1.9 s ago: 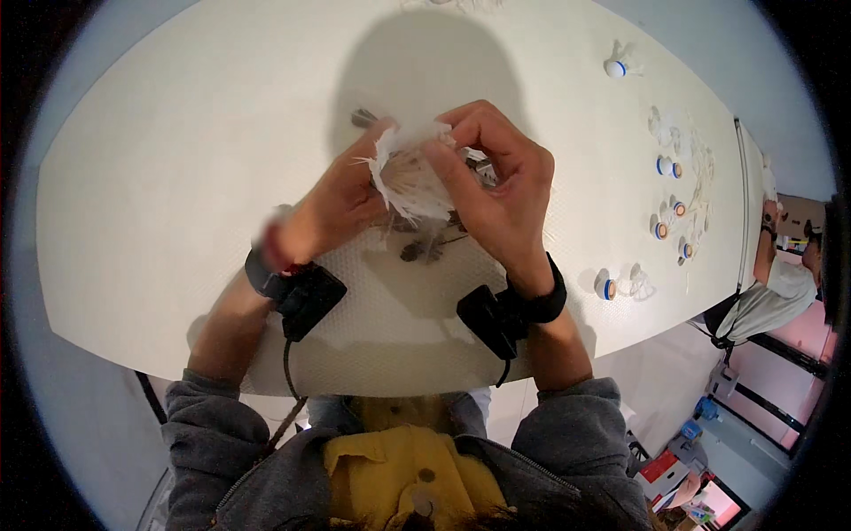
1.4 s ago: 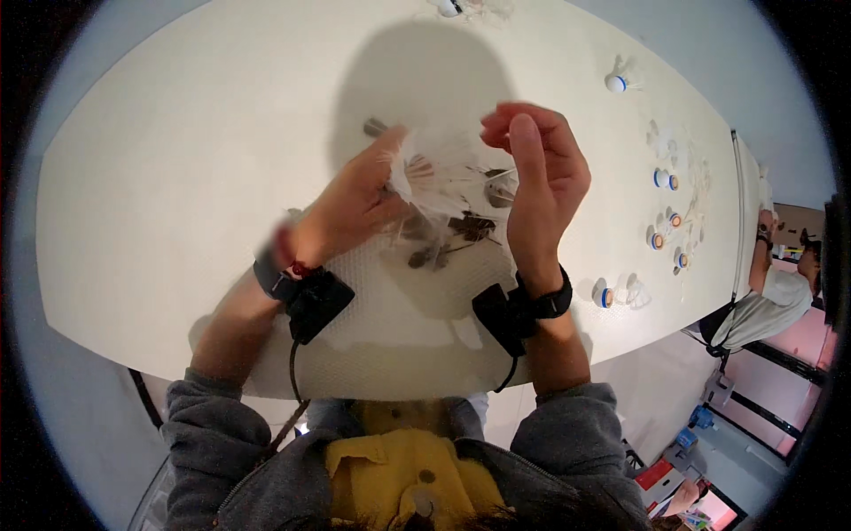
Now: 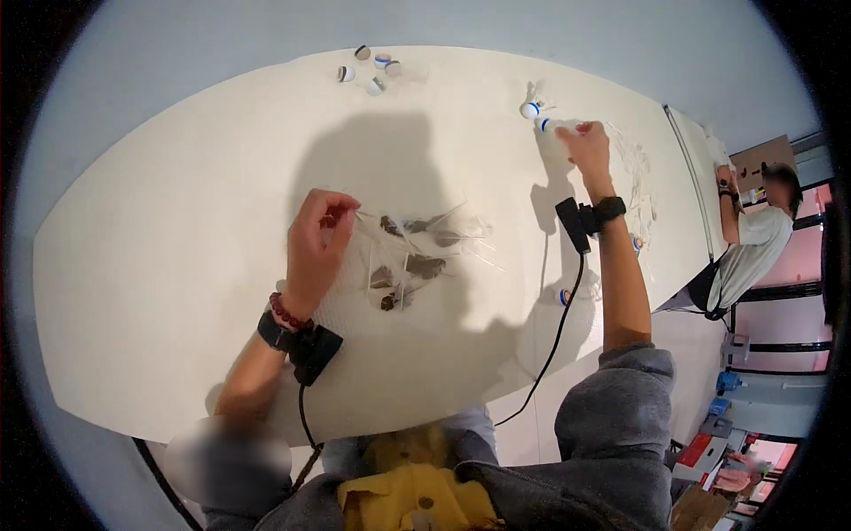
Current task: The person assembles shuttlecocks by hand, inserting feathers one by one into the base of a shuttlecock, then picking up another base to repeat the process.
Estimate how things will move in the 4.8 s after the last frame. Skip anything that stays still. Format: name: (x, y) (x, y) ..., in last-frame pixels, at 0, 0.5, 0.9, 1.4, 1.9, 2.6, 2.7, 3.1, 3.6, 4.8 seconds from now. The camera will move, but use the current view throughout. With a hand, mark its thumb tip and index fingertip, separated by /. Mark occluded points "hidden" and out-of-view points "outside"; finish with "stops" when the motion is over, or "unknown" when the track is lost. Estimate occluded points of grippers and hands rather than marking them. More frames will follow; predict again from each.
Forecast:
fully feathered white shuttlecock: (558, 130) (551, 116) (537, 112) (566, 121) stops
sparsely feathered shuttlecock: (532, 104) (532, 104) (532, 104) (532, 104) (532, 104) (546, 94) (547, 93) (538, 106) stops
white plastic feather cage: hidden hidden hidden hidden hidden hidden hidden hidden (586, 143) (456, 268)
left hand: (347, 213)/(351, 208) (354, 211)/(352, 207) (349, 213)/(352, 207) (346, 214)/(350, 211) (345, 212)/(349, 207) (345, 213)/(347, 206) (345, 211)/(347, 208) (341, 212)/(345, 208) (343, 213)/(347, 208) (408, 271)/(413, 229)
right hand: (554, 128)/(579, 132) (532, 141)/(554, 128) (518, 133)/(521, 119) (505, 100)/(507, 86) (584, 156)/(591, 128) (526, 126)/(512, 97) (540, 120)/(529, 94) (594, 134)/(604, 109) (577, 151)/(587, 132) (468, 288)/(475, 257)

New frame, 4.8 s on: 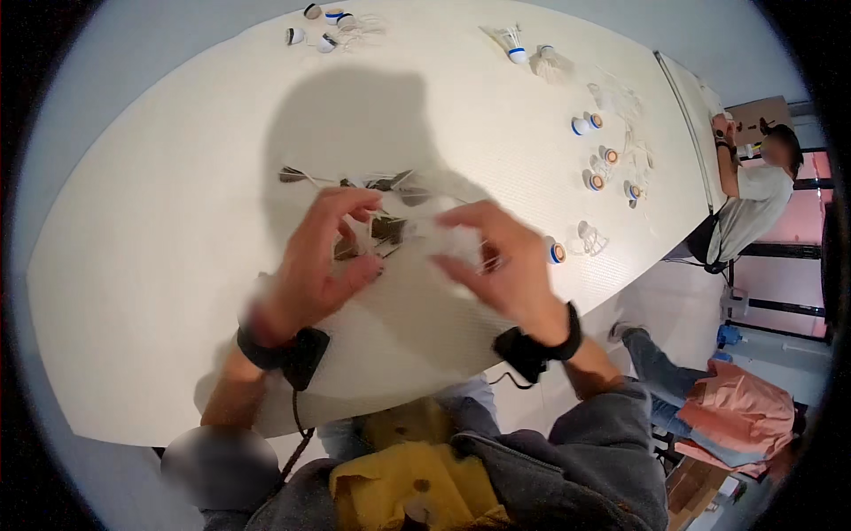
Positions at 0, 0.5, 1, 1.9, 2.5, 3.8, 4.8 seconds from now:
white plastic feather cage: (428, 235) (343, 233) (307, 198) (262, 218) (236, 231) stops
white plastic feather cage: (487, 256) (577, 292) (569, 264) (387, 232) (381, 218) hidden (337, 236)
cork base with blue band: (555, 252) (556, 252) (557, 251) (344, 224) (312, 237) (315, 250) (309, 245)
left hand: (373, 245)/(374, 198) (358, 241)/(356, 215) (311, 208)/(310, 180) (303, 244)/(287, 208) (330, 245)/(310, 212) (337, 259)/(326, 230) (329, 246)/(335, 224)
right hand: (443, 256)/(448, 222) (557, 269)/(546, 256) (548, 258)/(559, 239) (348, 237)/(342, 206) (343, 239)/(351, 204) (341, 260)/(328, 250) (337, 249)/(331, 211)

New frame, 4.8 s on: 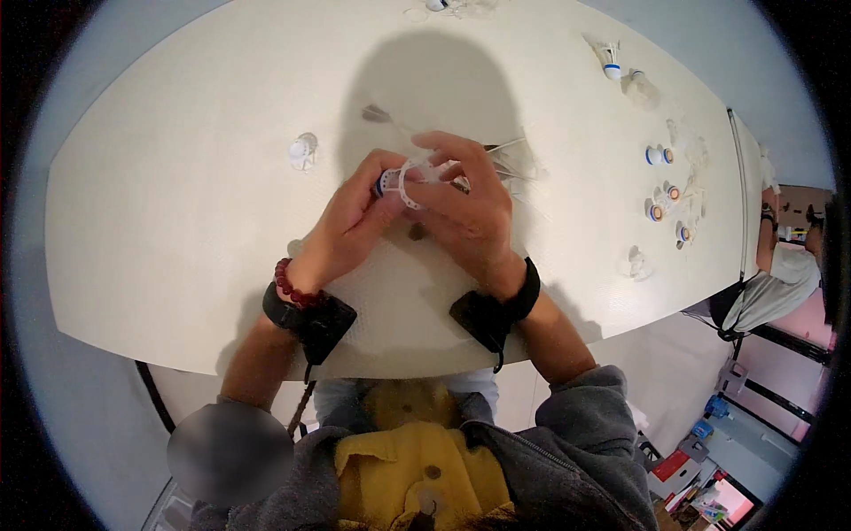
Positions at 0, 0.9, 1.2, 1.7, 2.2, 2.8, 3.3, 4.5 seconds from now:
white plastic feather cage: (412, 185) (355, 151) (343, 150) (343, 138) (343, 146) (327, 173) (359, 177) (354, 185)
cork base with blue band: (383, 185) (355, 182) (345, 178) (346, 165) (346, 173) hidden hidden hidden
grey-brown feather: hidden (420, 194) (420, 194) (420, 194) (428, 201) (407, 168) hidden (407, 164)
left hand: (401, 192)/(412, 173) (330, 158)/(372, 160) (314, 152)/(367, 161) (319, 136)/(374, 144) (328, 146)/(363, 158) (366, 159)/(364, 157) (401, 172)/(397, 162) (387, 179)/(387, 171)
right hand: (407, 198)/(415, 157) (485, 152)/(486, 130) (440, 171)/(446, 142) (411, 202)/(418, 159) (433, 195)/(427, 166) (437, 158)/(443, 146) (448, 154)/(450, 139) (472, 168)/(480, 155)

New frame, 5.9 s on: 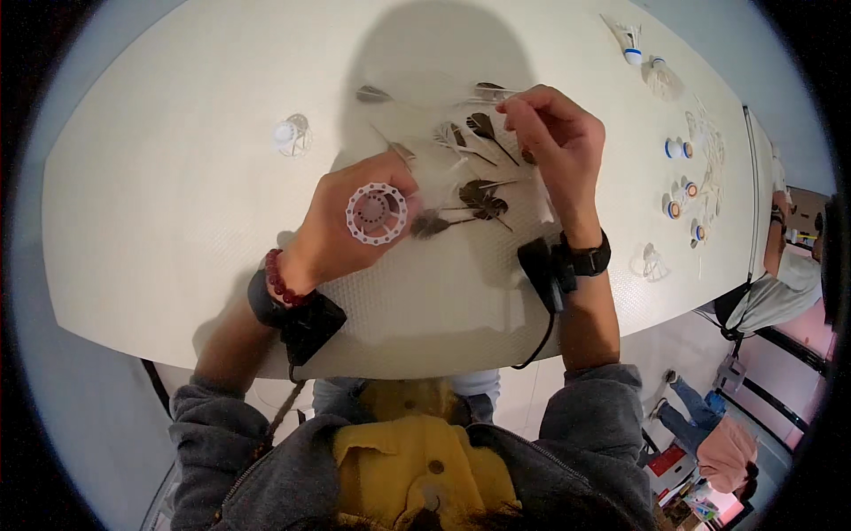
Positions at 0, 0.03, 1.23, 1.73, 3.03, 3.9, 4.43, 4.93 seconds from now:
white plastic feather cage: (376, 214) (377, 215) (380, 216) (379, 180) (393, 177) (401, 203) (379, 172) (389, 185)
white feather: hidden hidden (450, 158) (442, 127) (474, 129) (483, 134) (485, 144) (474, 131)
left hand: (414, 205)/(402, 200) (414, 206)/(401, 203) (418, 215)/(401, 206) (429, 184)/(432, 165) (443, 176)/(449, 164) (435, 179)/(429, 172) (436, 171)/(435, 178) (438, 181)/(431, 178)
right hand: (498, 119)/(496, 114) (504, 112)/(504, 106) (471, 157)/(480, 152) (456, 139)/(457, 140) (460, 139)/(461, 141) (451, 151)/(452, 141) (451, 173)/(450, 166) (465, 138)/(461, 142)

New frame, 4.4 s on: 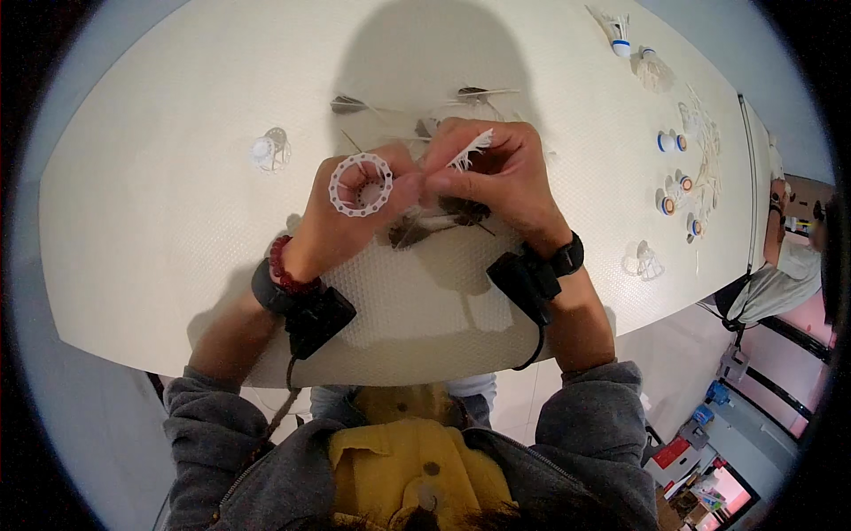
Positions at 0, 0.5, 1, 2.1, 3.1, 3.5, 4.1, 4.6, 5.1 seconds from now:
white plastic feather cage: (360, 185) (371, 197) (365, 194) (359, 183) (363, 193) (377, 178) (424, 169) stops
white feather: (465, 151) (455, 138) (453, 138) (490, 121) (475, 148) (472, 139) (492, 133) stops
left hand: (417, 181)/(417, 188) (420, 191)/(413, 188) (422, 193)/(414, 188) (422, 189)/(417, 178) (408, 171)/(411, 157) (415, 180)/(408, 163) (422, 182)/(418, 144) stops
right hand: (431, 184)/(430, 176) (444, 147)/(442, 150) (483, 119)/(460, 121) (475, 131)/(476, 135) (438, 163)/(436, 151) (431, 163)/(434, 152) (442, 150)/(445, 140) stops

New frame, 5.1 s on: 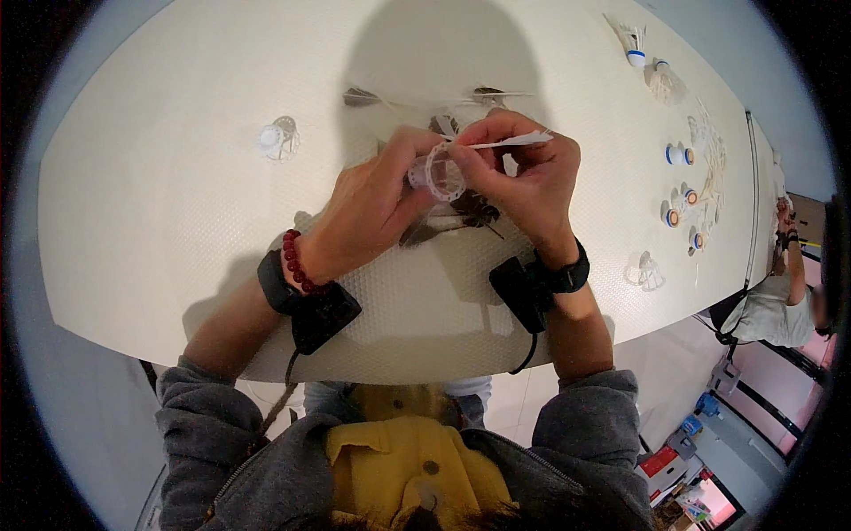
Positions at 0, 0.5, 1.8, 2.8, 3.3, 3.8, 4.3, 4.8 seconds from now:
left hand: (439, 187)/(437, 139) (441, 192)/(436, 141) (438, 190)/(435, 140) (438, 187)/(429, 144) (439, 190)/(431, 141) (443, 192)/(438, 137) (441, 192)/(436, 141) (431, 177)/(426, 125)
right hand: (454, 152)/(461, 144) (456, 151)/(461, 144) (455, 158)/(464, 147) (487, 132)/(480, 127) (482, 131)/(479, 131) (476, 142)/(480, 142) (478, 142)/(481, 132) (473, 149)/(472, 136)

